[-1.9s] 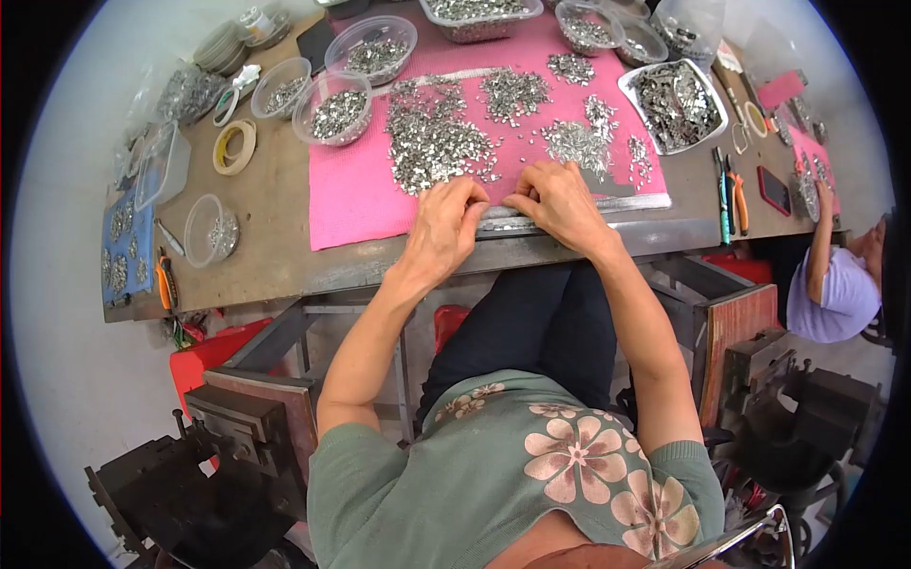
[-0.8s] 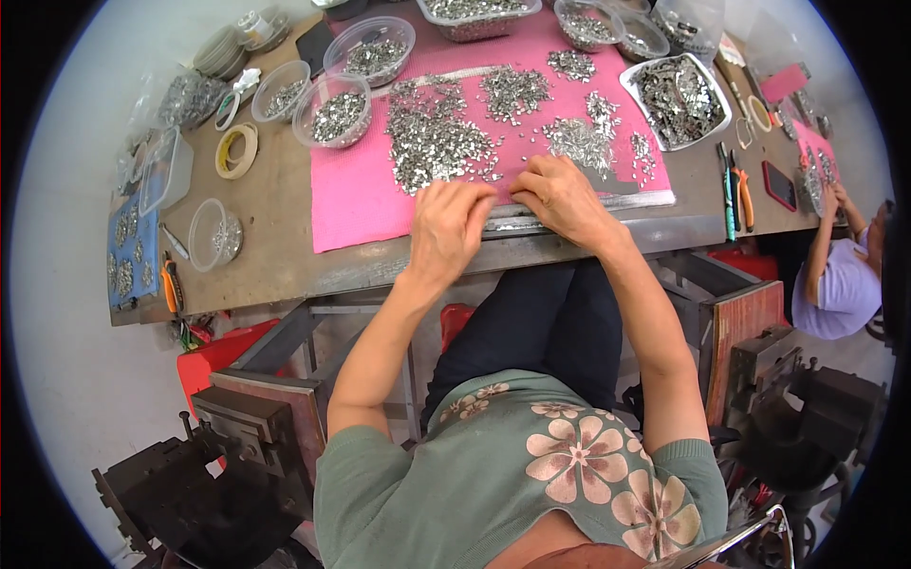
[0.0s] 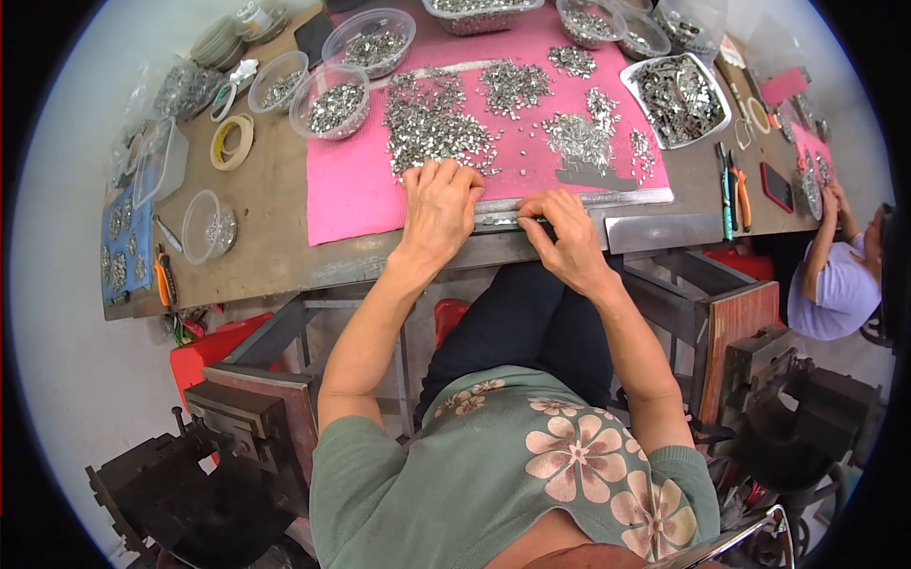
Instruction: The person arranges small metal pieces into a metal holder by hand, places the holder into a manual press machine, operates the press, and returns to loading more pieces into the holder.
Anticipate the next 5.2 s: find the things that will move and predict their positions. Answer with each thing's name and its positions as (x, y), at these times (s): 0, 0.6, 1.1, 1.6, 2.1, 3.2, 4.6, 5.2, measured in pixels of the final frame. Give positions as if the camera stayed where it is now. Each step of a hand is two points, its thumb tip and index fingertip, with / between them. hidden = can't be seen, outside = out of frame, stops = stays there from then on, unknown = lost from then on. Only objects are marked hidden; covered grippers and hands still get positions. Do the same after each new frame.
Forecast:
dark metal holder: (507, 220) (515, 222) (519, 218) (510, 222) (513, 220) (539, 218) (539, 219) (525, 237)
left hand: (477, 188)/(475, 184) (504, 221)/(503, 214) (509, 225)/(508, 216) (461, 184)/(455, 175) (465, 185)/(472, 178) (519, 219)/(519, 211) (516, 240)/(524, 217) (503, 254)/(503, 228)
right hand: (523, 222)/(526, 215) (528, 222)/(529, 214) (531, 208)/(529, 203) (495, 172)/(501, 169) (540, 214)/(544, 209) (567, 202)/(563, 194) (564, 205)/(560, 198) (520, 209)/(518, 201)

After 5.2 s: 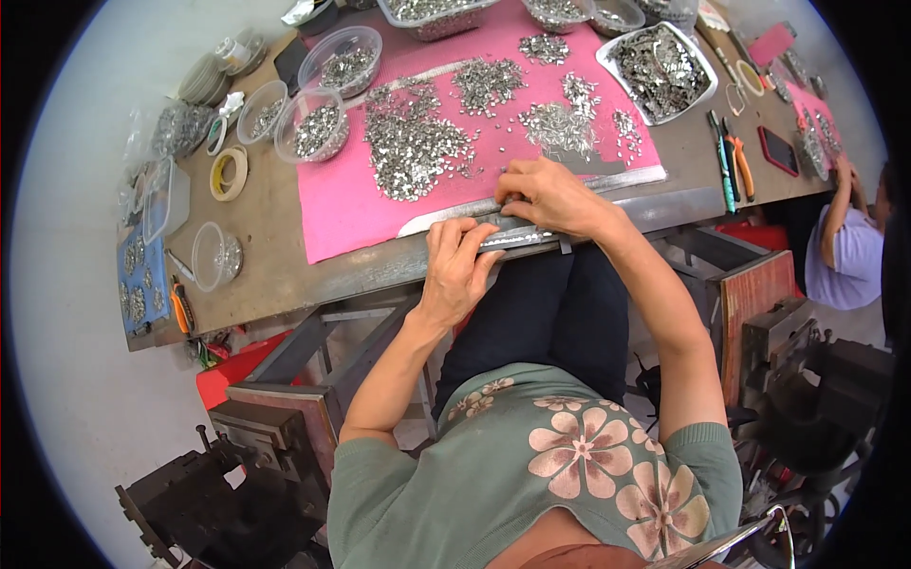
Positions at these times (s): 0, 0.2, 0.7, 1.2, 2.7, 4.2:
dark metal holder: (518, 235) (519, 228) (507, 218) (504, 218) (514, 219) (483, 199)
left hand: (496, 254)/(492, 228) (501, 248)/(495, 222) (484, 175)/(476, 168) (482, 166)/(483, 162) (506, 231)/(499, 214) (479, 210)/(474, 191)
right hand: (509, 208)/(506, 199) (509, 197)/(508, 189) (516, 187)/(516, 182) (530, 212)/(533, 204) (472, 174)/(477, 166) (560, 269)/(565, 268)

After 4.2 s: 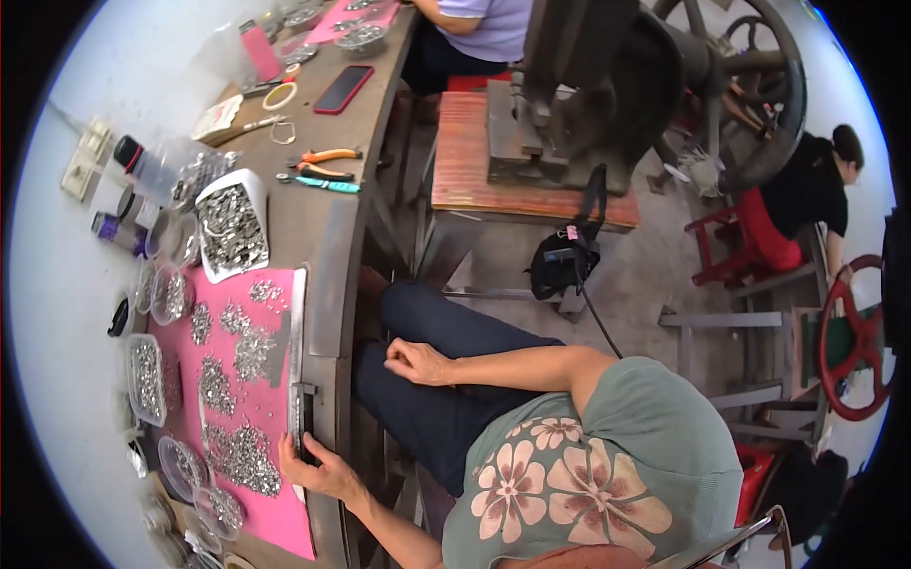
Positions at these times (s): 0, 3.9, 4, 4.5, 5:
right hand: (388, 370)/(390, 364) (444, 364)/(441, 359) (447, 362)/(443, 357) (448, 354)/(449, 352) (452, 346)/(453, 342)

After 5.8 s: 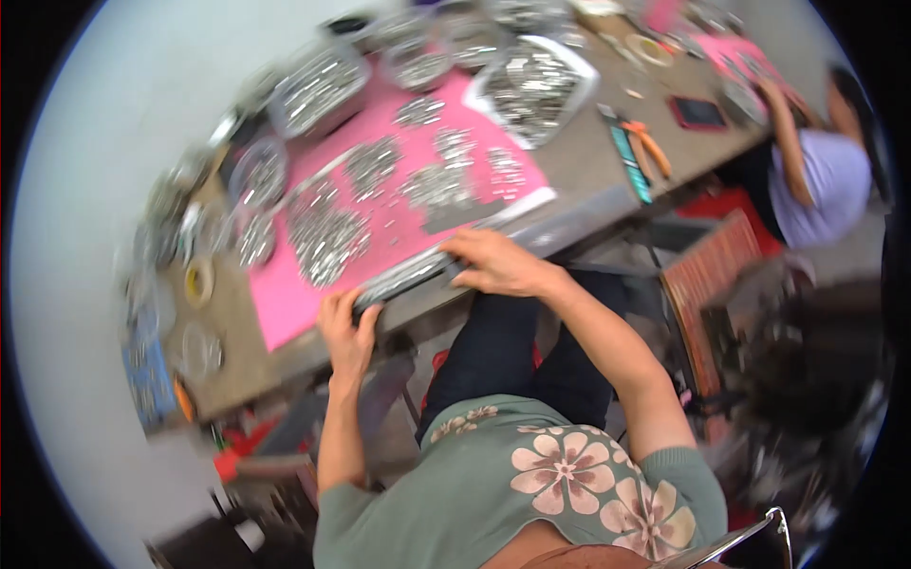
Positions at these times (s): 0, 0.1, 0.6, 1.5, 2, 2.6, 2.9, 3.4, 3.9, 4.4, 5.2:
dark metal holder: (406, 280) (410, 282) (722, 293) (748, 318) (750, 321) (757, 315) (753, 317) (754, 307) (747, 319) (709, 306) (411, 287)
left hand: (375, 309)/(358, 292) (370, 302)/(360, 286) (694, 252)/(709, 229) (725, 353)/(747, 293) (724, 355)/(753, 295) (732, 352)/(758, 293) (731, 354)/(757, 295) (744, 309)/(757, 275) (738, 313)/(760, 294) (688, 303)/(696, 287) (401, 299)/(388, 283)
right hand: (457, 282)/(436, 247) (463, 295)/(450, 255) (707, 348)/(729, 340) (771, 516)/(775, 528) unknown

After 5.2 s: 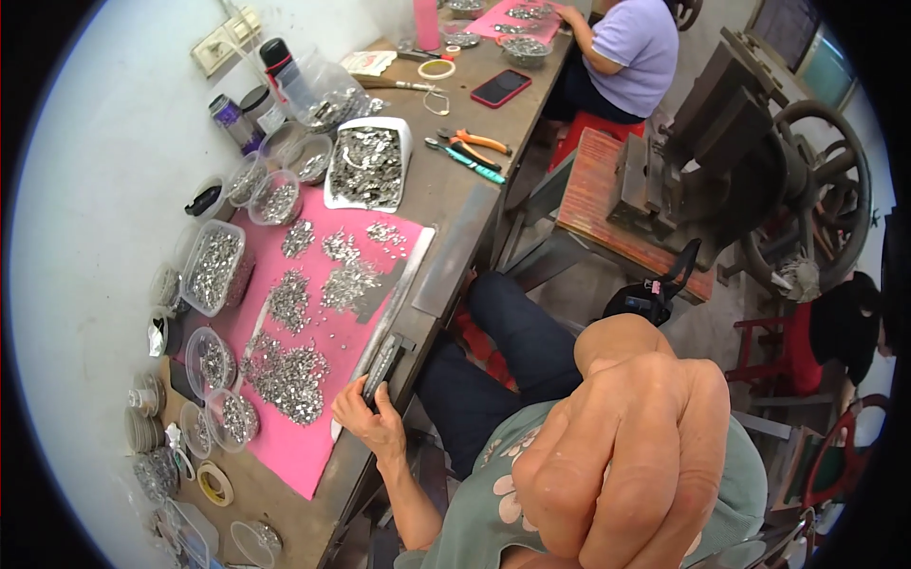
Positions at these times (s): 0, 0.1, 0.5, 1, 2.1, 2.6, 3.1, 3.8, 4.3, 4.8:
dark metal holder: (383, 367) (384, 362) (388, 366) (384, 365) (391, 341) (384, 356) (385, 354) (375, 375) (375, 375) (389, 350)
narrow shiny metal bar: hidden hidden hidden hidden (374, 363) (340, 436) stops
left hand: (382, 383)/(364, 376) (382, 380)/(363, 373) (385, 380)/(364, 375) (379, 388)/(361, 381) (387, 369)/(368, 361) (374, 427)/(364, 419) (386, 388)/(354, 383) (398, 291)/(387, 284) (393, 258)/(387, 255) (379, 343)/(373, 341)
right hand: outside/(637, 557) outside outside (400, 359)/(382, 326) (409, 331)/(386, 300) (406, 331)/(386, 308) (372, 318)/(368, 313) (413, 249)/(410, 246) (417, 251)/(417, 244) (395, 328)/(392, 322)

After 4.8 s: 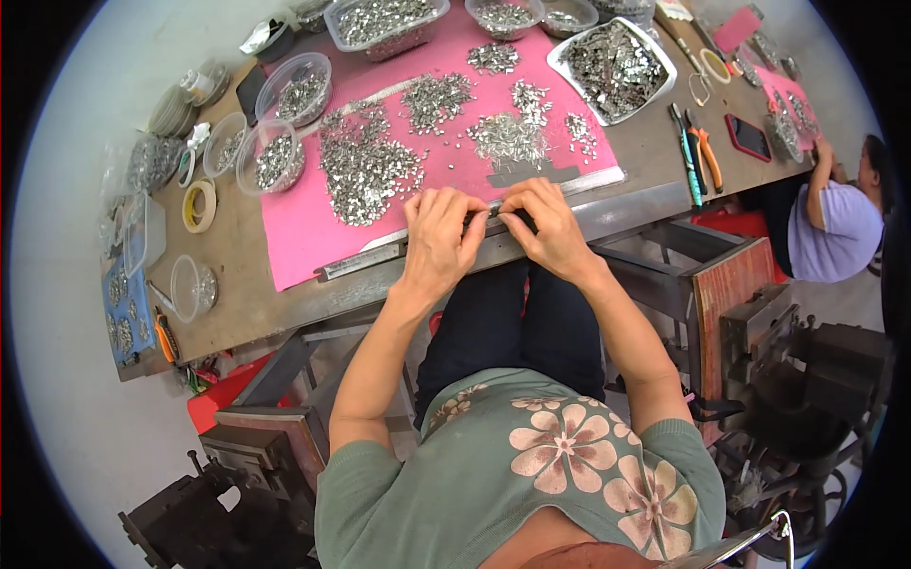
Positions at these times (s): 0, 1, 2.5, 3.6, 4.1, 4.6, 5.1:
right hand: (507, 215)/(512, 209) (581, 160)/(585, 158) (562, 98)/(559, 94) (520, 205)/(520, 198) (514, 213)/(516, 206) (519, 207)/(519, 200) (517, 202)/(516, 196)

